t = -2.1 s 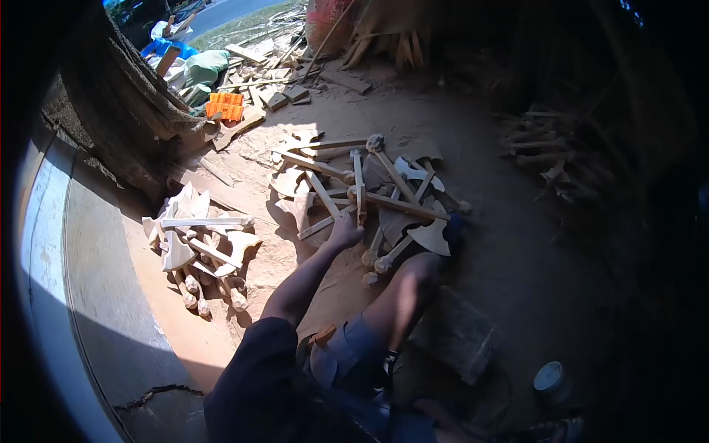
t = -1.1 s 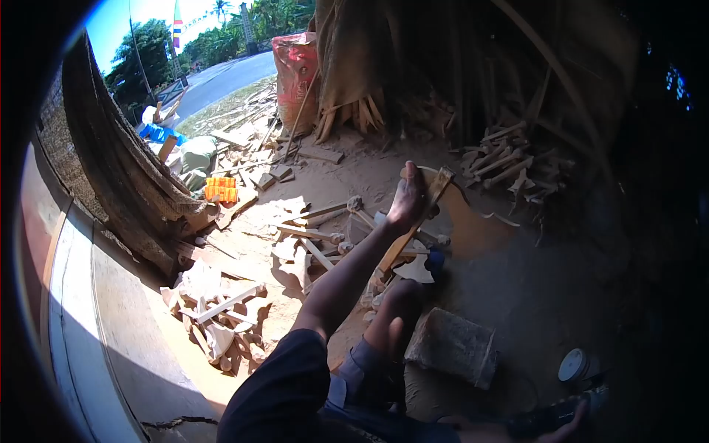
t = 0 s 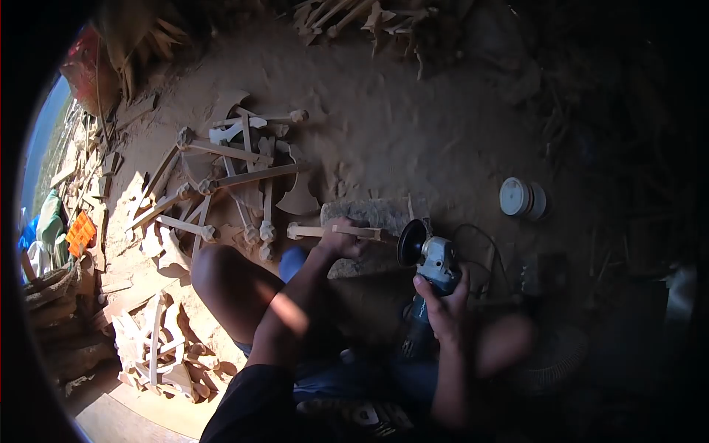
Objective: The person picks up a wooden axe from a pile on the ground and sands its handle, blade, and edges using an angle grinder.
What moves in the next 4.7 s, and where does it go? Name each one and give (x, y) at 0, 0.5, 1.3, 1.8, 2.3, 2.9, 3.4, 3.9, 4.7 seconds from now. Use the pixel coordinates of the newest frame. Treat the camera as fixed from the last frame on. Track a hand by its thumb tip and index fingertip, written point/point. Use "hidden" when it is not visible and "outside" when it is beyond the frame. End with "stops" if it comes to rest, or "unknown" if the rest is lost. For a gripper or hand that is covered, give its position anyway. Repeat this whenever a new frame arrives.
wooden axe: (341, 231) (331, 233) (333, 234) (335, 232) (336, 235) (337, 235) (334, 237) (364, 226) (350, 253)
angle grinder: (430, 286) (401, 264) (406, 264) (407, 269) (410, 264) (415, 266) (408, 265) (483, 252) (438, 274)
left hand: (366, 242)/(364, 236) (358, 240)/(352, 236) (356, 239)/(352, 235) (357, 239)/(352, 233) (356, 239)/(351, 234) (356, 240)/(351, 235) (356, 241)/(350, 236) (348, 230)/(348, 221) (363, 261)/(360, 250)
right hand: (419, 277)/(445, 258) (383, 263)/(414, 235) (388, 260)/(420, 231) (390, 261)/(419, 236) (391, 255)/(422, 230) (396, 259)/(427, 238) (387, 263)/(421, 236) (479, 235)/(497, 220) (414, 273)/(459, 244)

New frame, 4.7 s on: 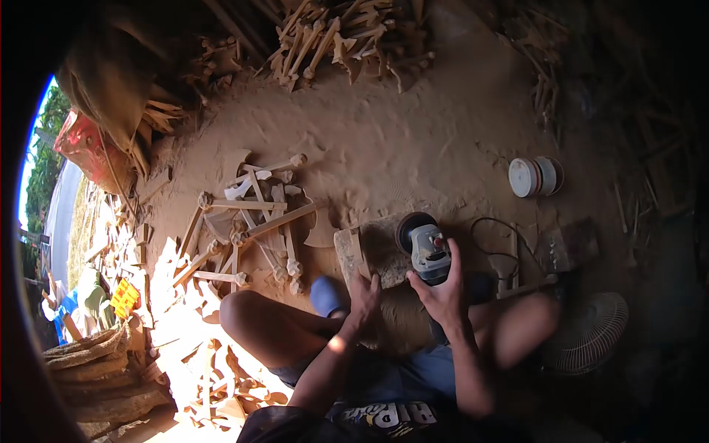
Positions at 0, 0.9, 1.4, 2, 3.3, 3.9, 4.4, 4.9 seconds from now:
wooden axe: (363, 271) (362, 275) (364, 271) (360, 270) (356, 265) (348, 262) (292, 216) (312, 261)
angle grinder: (433, 271) (390, 269) (384, 253) (388, 272) (382, 255) (402, 257) (472, 232) (428, 259)
left hand: (376, 276)/(372, 266) (377, 277)/(371, 262) (378, 276)/(371, 259) (379, 277)/(374, 261) (375, 273)/(371, 261) (366, 269)/(352, 254) (311, 230)/(319, 210) (326, 260)/(328, 248)
right hand: (410, 274)/(448, 238) (369, 279)/(403, 240) (367, 263)/(399, 222) (370, 282)/(401, 242) (365, 265)/(395, 222) (382, 268)/(417, 224) (452, 230)/(495, 189) (412, 261)/(429, 217)

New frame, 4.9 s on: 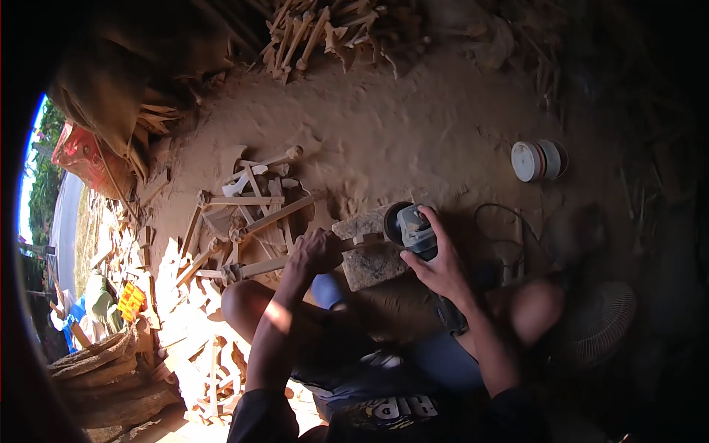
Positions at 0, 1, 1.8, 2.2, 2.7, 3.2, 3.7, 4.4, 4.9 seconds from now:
wooden axe: (310, 255) (310, 257) (310, 259) (311, 258) (311, 258) (311, 258) (337, 234) (319, 174) (304, 196)
angle grinder: (424, 250) (414, 256) (408, 255) (410, 256) (411, 255) (411, 256) (442, 246) (454, 242) (407, 264)
left hand: (324, 253)/(326, 240) (333, 251)/(329, 243) (336, 256)/(331, 247) (334, 252)/(329, 245) (335, 254)/(329, 247) (335, 253)/(330, 247) (335, 242)/(340, 230) (329, 193)/(318, 179) (301, 178)/(309, 188)
right hand: (408, 253)/(424, 206) (398, 261)/(410, 214) (394, 259)/(405, 212) (396, 262)/(407, 215) (397, 261)/(409, 212) (396, 261)/(408, 212) (425, 244)/(444, 198) (437, 242)/(462, 199) (390, 270)/(403, 221)

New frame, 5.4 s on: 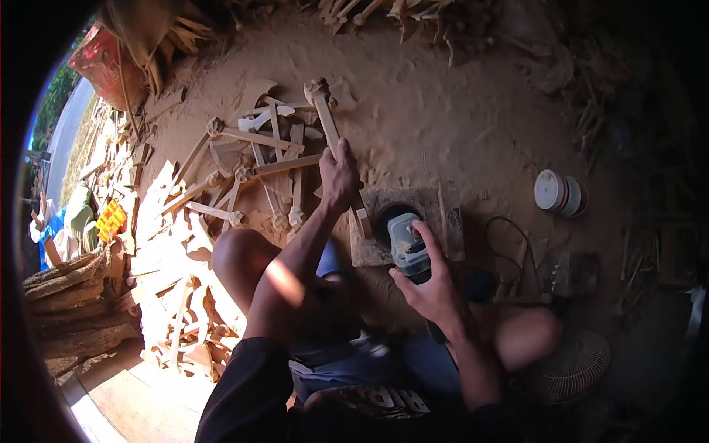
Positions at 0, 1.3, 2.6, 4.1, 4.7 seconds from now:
wooden axe: (339, 161) (337, 163) (337, 163) (366, 179) (360, 179)
angle grinder: (414, 264) (414, 260) (416, 260) (447, 256) (426, 254)
left hand: (342, 138)/(349, 155) (341, 142)/(344, 156) (340, 143)/(348, 155) (334, 175)/(344, 160) (335, 180)/(345, 168)
right hand: (398, 271)/(418, 221) (400, 273)/(419, 218) (404, 274)/(422, 221) (449, 239)/(471, 204) (416, 236)/(446, 195)

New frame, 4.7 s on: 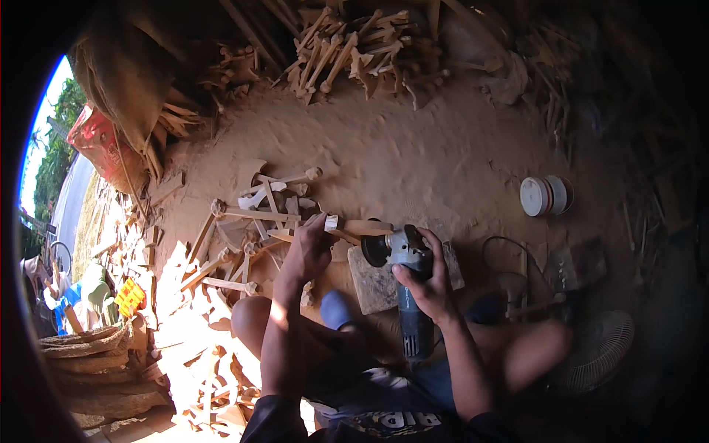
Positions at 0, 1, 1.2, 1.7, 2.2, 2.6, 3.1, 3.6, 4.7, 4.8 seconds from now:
wooden axe: (346, 235) (350, 234) (355, 239) (359, 237) (367, 239) (361, 235) (361, 233) (350, 233) stops
angle grinder: (410, 284) (416, 287) (427, 292) (423, 282) (446, 294) (436, 291) (433, 291) (439, 291) (430, 291) (433, 293)
left hand: (326, 240)/(332, 228) (331, 237)/(337, 226) (328, 237)/(336, 227) (334, 233)/(341, 225) (351, 241)/(336, 211) (350, 234)/(333, 215) (351, 231)/(335, 215) (324, 224)/(312, 208) (316, 220)/(310, 205) (314, 222)/(308, 207)
right hand: (397, 270)/(417, 231) (403, 273)/(421, 236) (416, 273)/(435, 249) (412, 265)/(427, 235) (434, 280)/(457, 260) (424, 281)/(446, 257) (421, 282)/(446, 258) (429, 281)/(453, 259) (417, 286)/(439, 260) (419, 287)/(442, 262)

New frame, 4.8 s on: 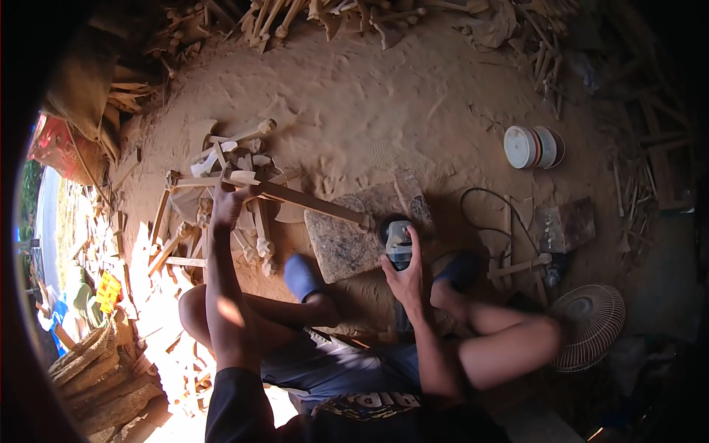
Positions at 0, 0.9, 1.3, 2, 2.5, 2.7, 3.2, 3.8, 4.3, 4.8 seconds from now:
wooden axe: (297, 198) (297, 202) (298, 204) (292, 219) (293, 219) (289, 222) (283, 236) (292, 247) (295, 245) (309, 252)
angle grinder: (401, 264) (408, 260) (409, 261) (431, 262) (427, 263) (435, 261) (448, 284) (387, 302) (392, 296) (402, 284)
left hand: (256, 188)/(249, 171) (250, 197)/(242, 178) (250, 198)/(243, 181) (255, 239)/(229, 223) (307, 221)/(303, 216) (295, 224)/(299, 211) (322, 248)/(335, 222) (326, 245)/(334, 223) (328, 242)/(334, 218) (344, 246)/(348, 226)
right hand: (385, 256)/(411, 226) (391, 247)/(418, 218) (391, 249)/(416, 219) (420, 249)/(451, 222) (416, 249)/(448, 220) (425, 247)/(459, 221) (437, 277)/(484, 233) (365, 310)/(392, 256) (372, 301)/(400, 254) (378, 279)/(402, 224)

